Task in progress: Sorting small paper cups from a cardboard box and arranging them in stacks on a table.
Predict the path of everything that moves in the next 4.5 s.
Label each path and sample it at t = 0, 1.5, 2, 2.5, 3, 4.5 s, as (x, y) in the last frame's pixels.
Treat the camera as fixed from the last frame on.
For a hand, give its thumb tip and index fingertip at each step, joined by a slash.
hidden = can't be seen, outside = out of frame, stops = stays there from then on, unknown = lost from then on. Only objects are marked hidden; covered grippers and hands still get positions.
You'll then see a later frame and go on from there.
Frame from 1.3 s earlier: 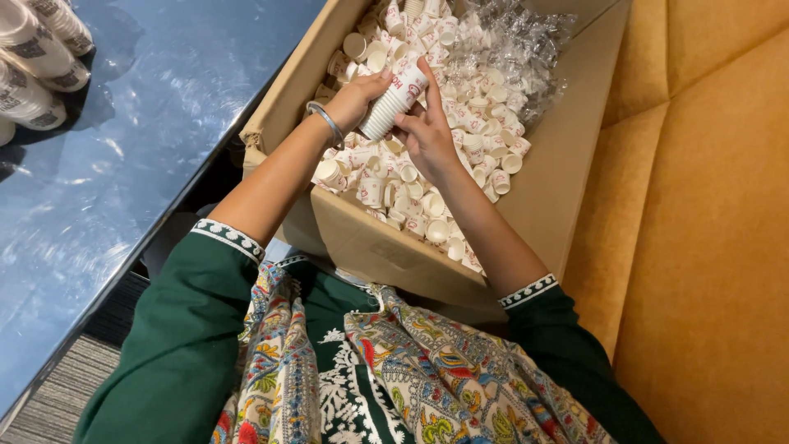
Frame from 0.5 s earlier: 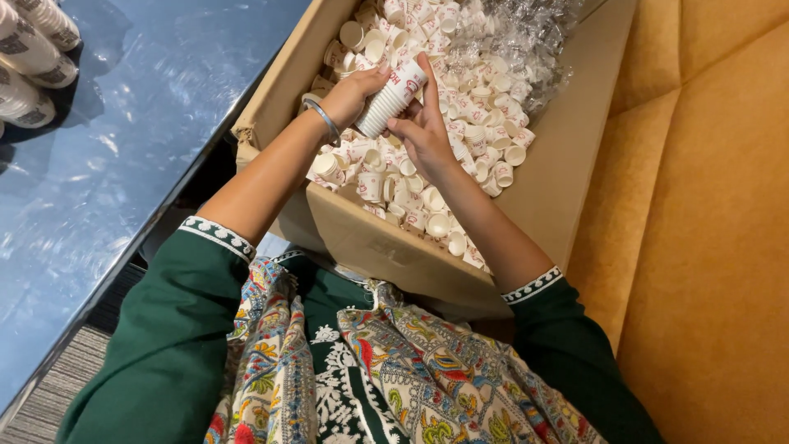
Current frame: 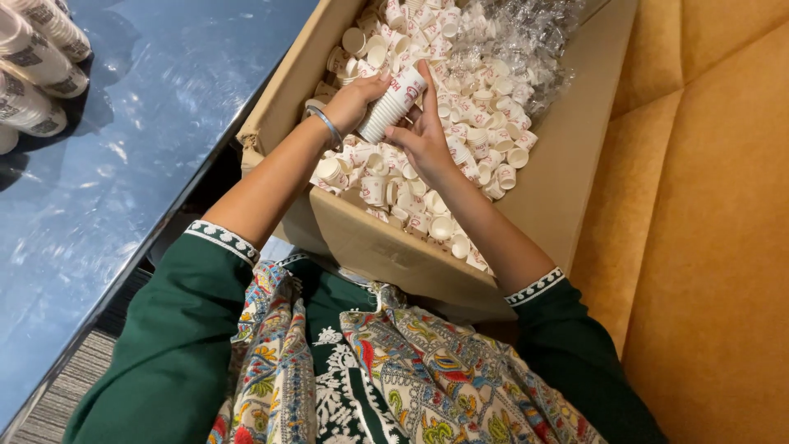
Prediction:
stack of nested white paper cups: (393, 105) (395, 107) (388, 90) (386, 101) (389, 130) (381, 131)
small white paper cup: hidden hidden hidden (385, 158) (414, 114) hidden
left hand: (387, 76)/(402, 90) (390, 80)/(402, 97) (379, 62)/(395, 78) (379, 72)/(387, 96) (395, 105)/(391, 131) (401, 117)/(379, 122)
right hand: (387, 131)/(425, 64) (378, 148)/(427, 68) (402, 122)/(409, 91) (385, 171)/(386, 164) (414, 134)/(425, 134) (424, 103)/(421, 85)

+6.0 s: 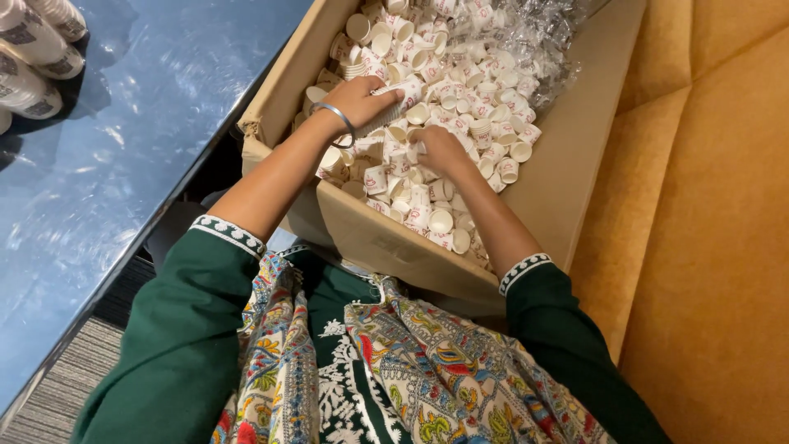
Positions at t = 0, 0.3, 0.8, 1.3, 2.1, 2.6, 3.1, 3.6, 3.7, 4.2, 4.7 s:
stack of nested white paper cups: (387, 110) (387, 113) (389, 118) (390, 114) (385, 126) (386, 122) (385, 114) stops
small white paper cup: (415, 150) (422, 119) (445, 106) (427, 92) hidden hidden hidden hidden hidden hidden hidden
small white paper cup: hidden hidden hidden hidden hidden hidden hidden (428, 115) (425, 111) (415, 88) hidden
left hand: (400, 95)/(385, 95) (404, 99)/(385, 97) (406, 105)/(385, 103) (406, 95)/(397, 99) (400, 112)/(384, 117) (407, 113)/(385, 101) (406, 101)/(374, 106) stops
right hand: (421, 156)/(413, 141) (432, 115)/(438, 98) (438, 110)/(450, 85) (441, 91)/(442, 80) (419, 111)/(426, 118) (439, 102)/(435, 87) (394, 135)/(388, 130) (426, 118)/(425, 91) (423, 125)/(421, 92) (418, 97)/(418, 70) (427, 158)/(425, 149)

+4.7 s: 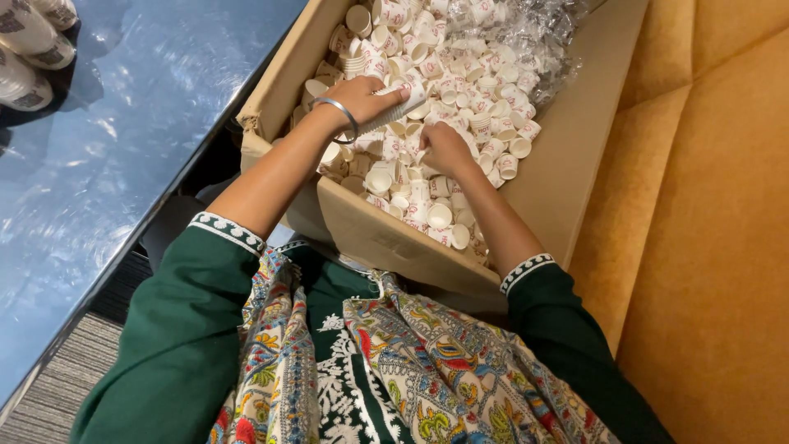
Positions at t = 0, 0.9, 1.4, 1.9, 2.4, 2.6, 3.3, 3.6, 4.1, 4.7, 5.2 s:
stack of nested white paper cups: (390, 110) (391, 116) (391, 116) (385, 130) (385, 100) (383, 99) (384, 112) (388, 113) (388, 121) (387, 116) (394, 88)
small white paper cup: (420, 150) (418, 105) (416, 102) hidden hidden hidden hidden hidden hidden hidden hidden
small white paper cup: hidden hidden hidden hidden hidden hidden (439, 98) (423, 98) (413, 106) hidden hidden
left hand: (407, 95)/(377, 106) (409, 100)/(377, 116) (407, 104)/(384, 106) (405, 119)/(380, 120) (398, 89)/(378, 77) (397, 87)/(377, 78) (400, 100)/(378, 95) (404, 98)/(383, 103) (411, 117)/(382, 106) (408, 117)/(389, 111) (404, 63)/(400, 87)
right hand: (429, 156)/(427, 147) (426, 112)/(427, 116) (456, 100)/(444, 95) (426, 124)/(433, 126) (443, 96)/(437, 91) (407, 110)/(405, 99) (441, 93)/(452, 92) (427, 94)/(416, 79) (436, 71)/(413, 72) (464, 91)/(472, 85) (431, 93)/(427, 83)

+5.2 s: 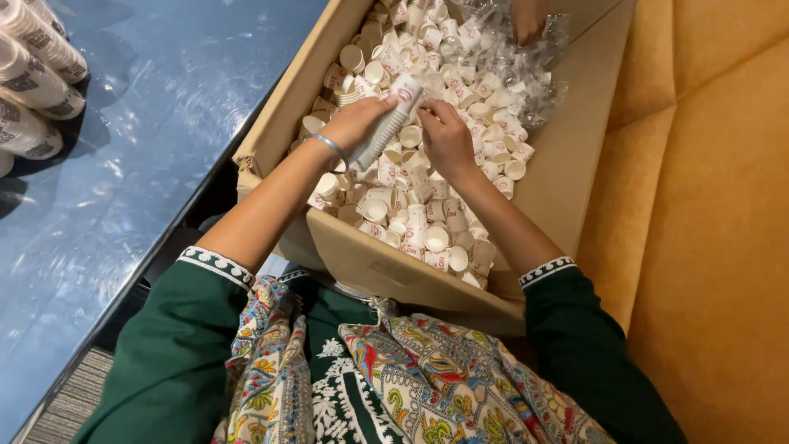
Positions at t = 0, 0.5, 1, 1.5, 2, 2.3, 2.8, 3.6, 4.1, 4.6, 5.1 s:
stack of nested white paper cups: (386, 122) (386, 115) (393, 108) (419, 125) (426, 124) (433, 124) (439, 157) (426, 154) (420, 156) (420, 148) (430, 120)
clear printed plastic sleeve: hidden (395, 64) (395, 64) (395, 64) (395, 64) (407, 108) (372, 58) (425, 64) (377, 53) (394, 67) (408, 83)
left hand: (393, 99)/(391, 120) (387, 86)/(398, 110) (395, 88)/(404, 94) (417, 113)/(417, 119) (404, 111)/(391, 123) (406, 124)/(381, 105) (372, 70)/(374, 78) (396, 79)/(388, 76) (370, 66)/(369, 68) (407, 90)/(389, 73) (427, 130)/(414, 90)
right hand: (422, 123)/(418, 115) (414, 150)/(407, 136) (417, 141)/(436, 95) (381, 166)/(419, 98) (411, 160)/(430, 100) (417, 162)/(434, 100) (449, 185)/(432, 114) (431, 186)/(413, 118) (422, 186)/(406, 125) (418, 180)/(417, 116) (422, 147)/(453, 113)

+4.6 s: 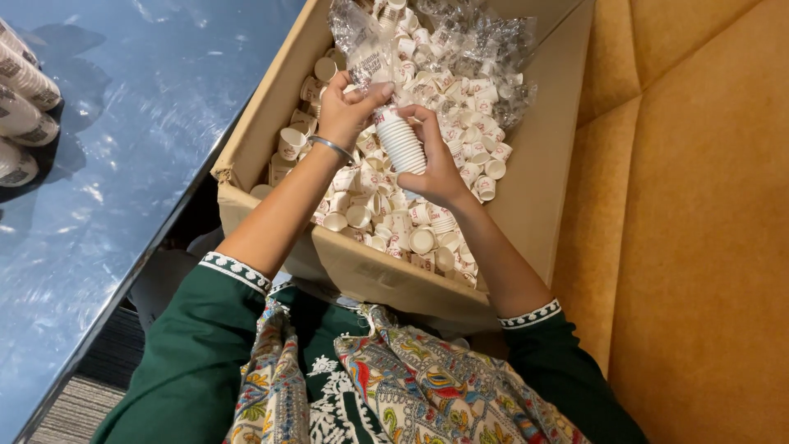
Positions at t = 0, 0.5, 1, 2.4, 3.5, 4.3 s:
stack of nested white paper cups: (402, 146) (410, 119) (384, 123) (366, 115) (349, 86) (434, 128)
clear printed plastic sleeve: (364, 52) (378, 64) (343, 64) (347, 103) (346, 92) (425, 132)
left hand: (387, 90)/(368, 76) (408, 129)/(394, 91) (375, 79)/(367, 68) (383, 88)/(373, 95) (377, 89)/(380, 102) (395, 150)/(398, 137)
right hand: (401, 177)/(397, 115) (404, 145)/(432, 111) (380, 146)/(402, 122) (396, 140)/(407, 131) (406, 139)/(415, 143) (437, 111)/(462, 93)

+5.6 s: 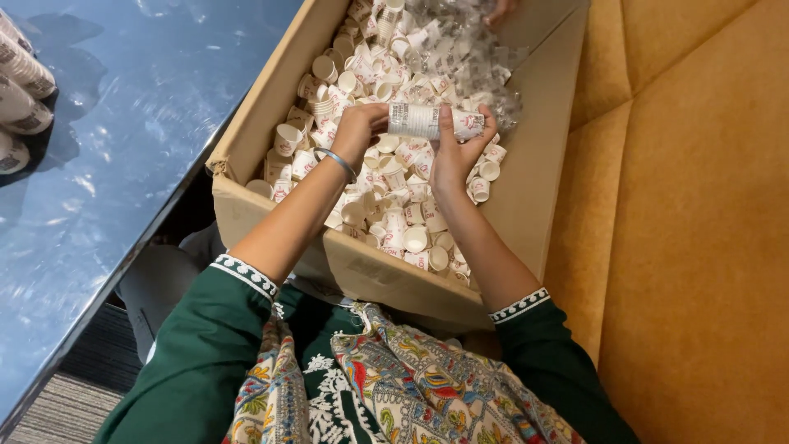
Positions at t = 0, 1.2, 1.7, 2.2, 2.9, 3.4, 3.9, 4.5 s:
stack of nested white paper cups: (434, 122) (417, 125) (413, 128) (322, 51) outside outside outside hidden
clear printed plastic sleeve: (430, 122) (414, 125) (413, 128) (322, 51) outside outside outside hidden
left hand: (383, 108)/(392, 111) (374, 98)/(374, 112) (419, 134)/(406, 111) (341, 82)/(304, 37) unknown
right hand: (446, 111)/(480, 105) (413, 129)/(458, 107) (409, 138)/(446, 105) (406, 145)/(436, 96) (424, 147)/(451, 108) (416, 146)/(439, 106) (418, 146)/(439, 107) (412, 146)/(420, 119)

